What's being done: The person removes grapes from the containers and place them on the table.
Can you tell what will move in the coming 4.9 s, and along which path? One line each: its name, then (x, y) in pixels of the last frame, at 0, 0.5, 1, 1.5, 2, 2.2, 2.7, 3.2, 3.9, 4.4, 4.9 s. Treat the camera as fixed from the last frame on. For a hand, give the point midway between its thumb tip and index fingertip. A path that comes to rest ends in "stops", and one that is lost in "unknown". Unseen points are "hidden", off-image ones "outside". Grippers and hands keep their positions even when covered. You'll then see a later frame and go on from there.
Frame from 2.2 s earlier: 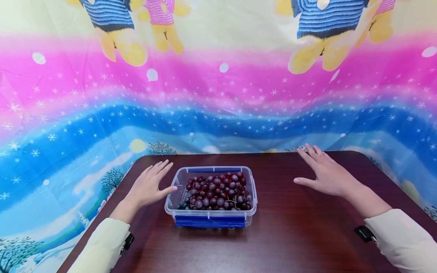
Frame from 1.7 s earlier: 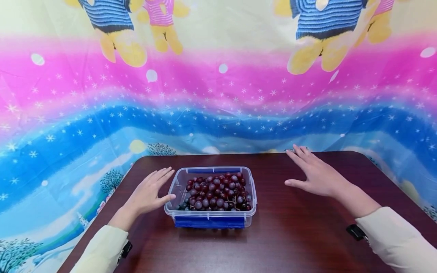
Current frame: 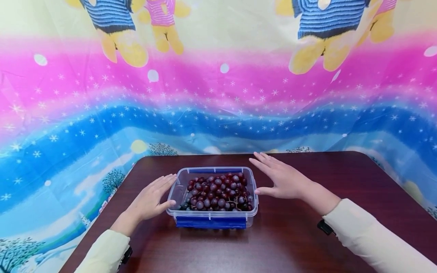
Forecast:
bunch of red-purple grapes: (228, 183) (228, 183) (228, 183) (228, 183) (228, 183) (228, 183) (220, 183) (219, 182) stops
right hand: (255, 175) (240, 177) (229, 179) (220, 181) (217, 186) (217, 186) (216, 185) (216, 185) (217, 185) (216, 184) (215, 178)

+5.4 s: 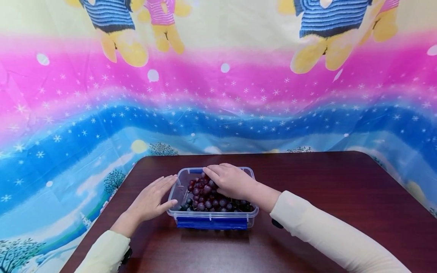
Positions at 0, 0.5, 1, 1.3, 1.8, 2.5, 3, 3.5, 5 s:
bunch of red-purple grapes: (215, 182) (215, 182) (216, 179) (218, 175) (225, 168) (242, 156) (262, 147) (274, 150) (276, 167)
right hand: (212, 179) (210, 178) (211, 178) (214, 175) (221, 166) (244, 152) (262, 145) (274, 149) (277, 159)

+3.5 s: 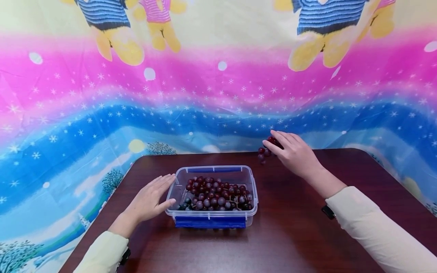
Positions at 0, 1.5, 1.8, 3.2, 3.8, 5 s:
bunch of red-purple grapes: (272, 148) (275, 165) (275, 167) (276, 169) (278, 171) (280, 173)
right hand: (272, 147) (276, 157) (275, 158) (275, 168) (278, 169) (278, 171)

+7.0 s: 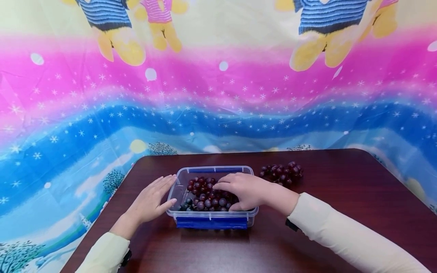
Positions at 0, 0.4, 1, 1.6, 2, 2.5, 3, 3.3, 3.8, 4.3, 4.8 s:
bunch of dark purple grapes: (221, 202) (221, 202) (218, 202) (217, 202) (216, 199) (216, 197) (217, 194) (218, 192) (219, 188) (221, 179) (226, 171)
right hand: (223, 200) (220, 202) (215, 202) (217, 202) (215, 202) (215, 195) (214, 188) (212, 184) (211, 183) (212, 177) (221, 169)

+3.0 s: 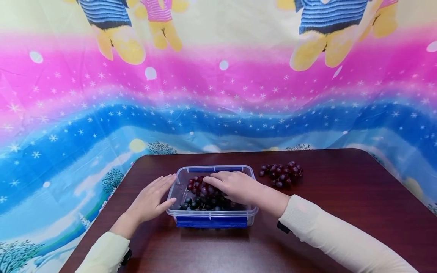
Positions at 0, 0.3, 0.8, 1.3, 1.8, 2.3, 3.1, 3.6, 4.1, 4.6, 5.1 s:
bunch of dark purple grapes: (217, 193) (218, 192) (219, 187) (221, 179) (227, 170) (246, 158) (284, 143) (305, 140) (320, 141) (330, 144) (333, 151)
right hand: (214, 187) (212, 183) (211, 182) (213, 176) (221, 169) (243, 157) (286, 142) (309, 141) (322, 139) (332, 143) (334, 148)

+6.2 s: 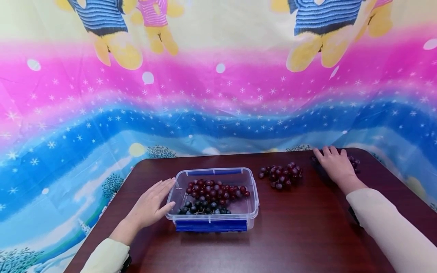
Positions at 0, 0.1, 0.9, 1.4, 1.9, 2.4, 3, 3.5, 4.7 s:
right hand: (325, 154) (324, 155) (324, 159) (321, 164) (319, 167) (317, 168) (316, 170) (317, 166) (299, 153)

